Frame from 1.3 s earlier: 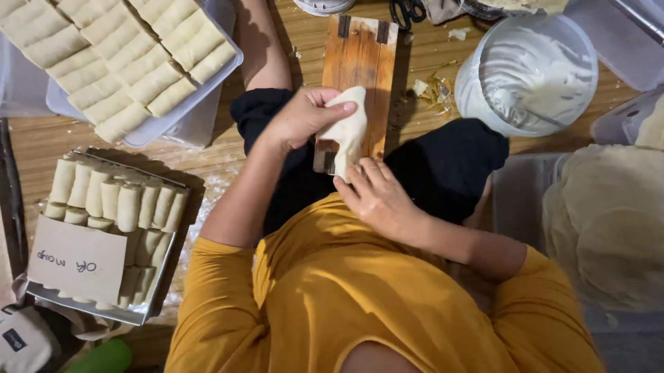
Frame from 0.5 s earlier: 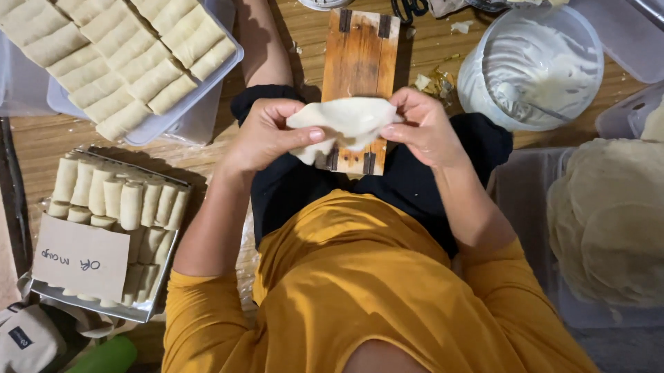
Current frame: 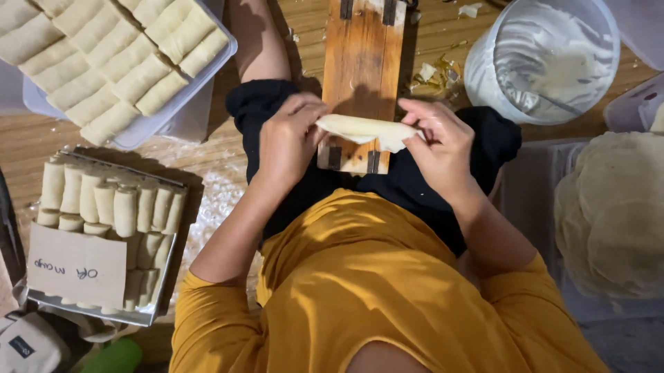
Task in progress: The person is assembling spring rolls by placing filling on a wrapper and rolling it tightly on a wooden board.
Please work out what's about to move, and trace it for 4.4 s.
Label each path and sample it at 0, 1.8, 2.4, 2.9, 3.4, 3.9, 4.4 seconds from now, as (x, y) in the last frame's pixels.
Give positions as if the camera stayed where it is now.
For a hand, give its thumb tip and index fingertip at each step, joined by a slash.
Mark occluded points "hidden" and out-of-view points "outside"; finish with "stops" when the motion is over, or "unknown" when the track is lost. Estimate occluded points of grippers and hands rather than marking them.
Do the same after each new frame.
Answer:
thin pale spring roll wrapper: (368, 131) (368, 68) stops
portion of shredded filling: hidden hidden hidden hidden hidden outside (347, 98)
left hand: (333, 123)/(332, 113) (344, 119)/(334, 87) (344, 120)/(336, 92) (345, 121)/(338, 94) (345, 121)/(337, 95) (344, 123)/(336, 99) (334, 112)/(326, 95)

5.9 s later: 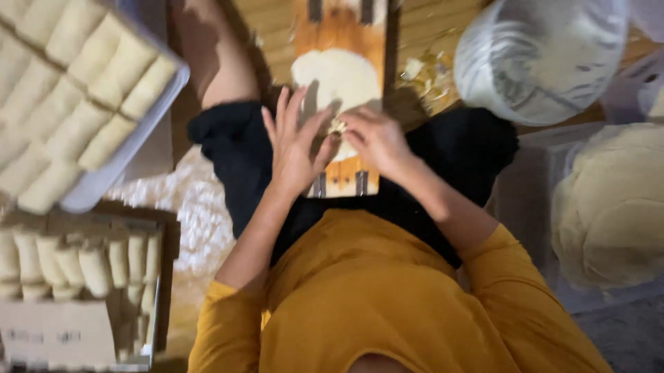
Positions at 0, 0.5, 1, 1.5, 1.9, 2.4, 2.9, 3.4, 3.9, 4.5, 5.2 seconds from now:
metal spoon: (534, 89) (534, 89) (534, 89) (534, 89) (534, 89) (534, 89) (534, 89) (534, 89) (534, 89) (534, 89) (515, 99)
left hand: (336, 136)/(330, 112) (331, 129)/(326, 111) (331, 125)/(327, 109) (337, 141)/(333, 129) (332, 142)/(330, 137) (337, 137)/(331, 129) (322, 144)/(315, 130) (314, 143)/(315, 132) (321, 147)/(320, 131) (320, 132)/(313, 127) (319, 125)/(315, 119)
right hand: (349, 132)/(341, 118) outside outside (341, 131)/(339, 124) (353, 120)/(350, 115) (353, 134)/(348, 136) (449, 21)/(445, 26) (343, 134)/(335, 131) (340, 136)/(335, 125) (432, 95)/(435, 91) (538, 86)/(542, 84)

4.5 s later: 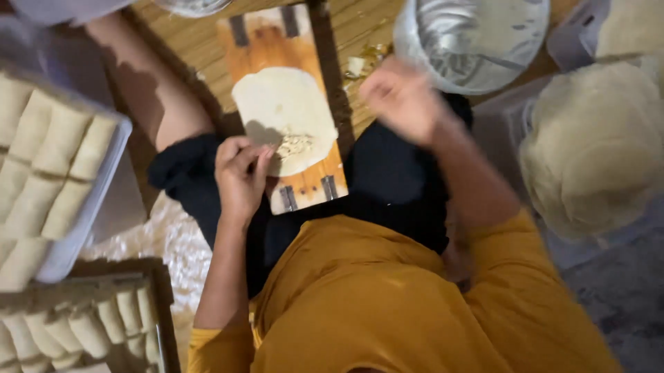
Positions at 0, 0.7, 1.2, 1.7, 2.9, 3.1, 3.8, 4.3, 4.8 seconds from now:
metal spoon: (486, 58) (471, 68) (464, 73) (433, 43) (306, 146) (306, 150) (331, 119) (450, 26) (433, 47)
left hand: (271, 153)/(264, 151) (268, 147)/(263, 143) (266, 153)/(261, 150) (261, 158)/(257, 156) (283, 180)/(279, 182) (292, 178)/(287, 180) (296, 174)/(293, 176) (303, 183)/(297, 159) (307, 184)/(300, 172)
right hand: (370, 92)/(371, 88) (492, 48)/(497, 45) (476, 80)/(481, 77) (455, 62)/(445, 55) (333, 153)/(326, 148) (330, 153)/(327, 149) (361, 133)/(356, 130) (457, 26)/(453, 19) (450, 63)/(446, 58)

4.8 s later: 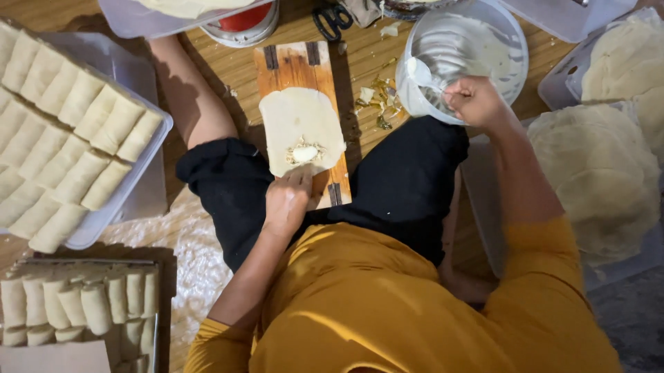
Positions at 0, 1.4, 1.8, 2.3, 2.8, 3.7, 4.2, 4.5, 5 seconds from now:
thin pale spring roll wrapper: (301, 131) (300, 130) (299, 130) (295, 131) (300, 130) (297, 124) (284, 122) (284, 123) (291, 124)
metal spoon: (432, 83) hidden (458, 102) stops
left hand: (314, 187)/(309, 174) (310, 174)/(304, 173) (309, 175)/(301, 171) (283, 162)/(280, 162) (278, 152)/(276, 154) (318, 157)/(322, 148) (311, 159)/(306, 144) (306, 167)/(304, 134) (304, 147)/(303, 142)
right hand: (446, 98)/(443, 94) (451, 93)/(456, 83) (318, 165)/(322, 163) (318, 150)/(323, 153) (323, 149)/(329, 147) (337, 186)/(343, 172) (319, 196)/(339, 169) (319, 195)/(337, 166) (342, 172)/(346, 146)

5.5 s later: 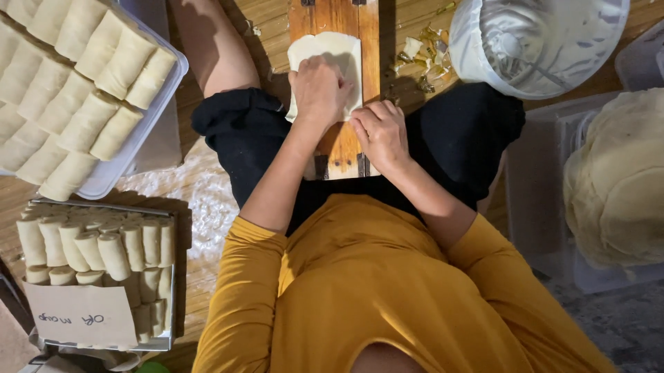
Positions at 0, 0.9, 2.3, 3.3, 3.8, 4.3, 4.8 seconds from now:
thin pale spring roll wrapper: (332, 70) (326, 74) (302, 84) (307, 79) (318, 75) (307, 80) (308, 81)
left hand: (345, 86)/(337, 88) (331, 86)/(335, 86) (306, 123)/(301, 113) (322, 123)/(309, 104) (323, 124)/(315, 107) (318, 126)/(313, 108) (323, 122)/(315, 95)
right hand: (355, 120)/(354, 116) (361, 115)/(357, 109) (299, 65)/(298, 36) (343, 67)/(343, 57) (336, 74)/(335, 74) (305, 44)/(305, 46) (308, 33)/(307, 41)

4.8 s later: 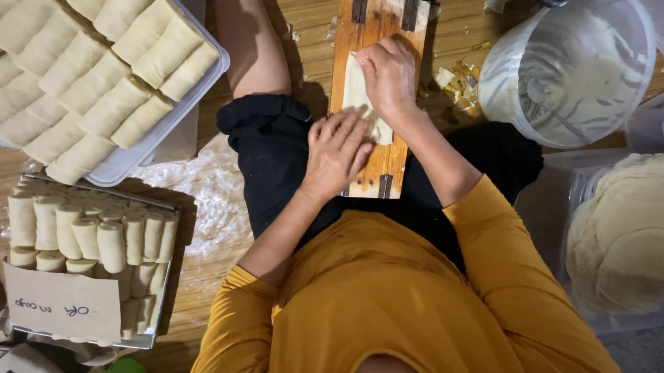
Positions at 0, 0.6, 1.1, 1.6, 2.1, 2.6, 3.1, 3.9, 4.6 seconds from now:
thin pale spring roll wrapper: (361, 98) (365, 101) (366, 100) (370, 98) (376, 96) (378, 95) (380, 92) (380, 86) (384, 80)
left hand: (371, 140)/(369, 114) (361, 65)/(369, 59) (356, 55)/(353, 55) (356, 75)/(360, 57) (369, 141)/(363, 123) (361, 123)/(356, 123) (360, 110)/(368, 102) (359, 84)/(348, 82) (367, 93)/(370, 70)
right hand: (366, 54)/(364, 61) (373, 82)/(374, 80) (378, 86)/(376, 90) (387, 83)/(384, 76) (381, 148)/(388, 129) (391, 128)/(393, 128) (395, 114)/(391, 111) (401, 86)/(396, 81) (399, 90)/(399, 73)

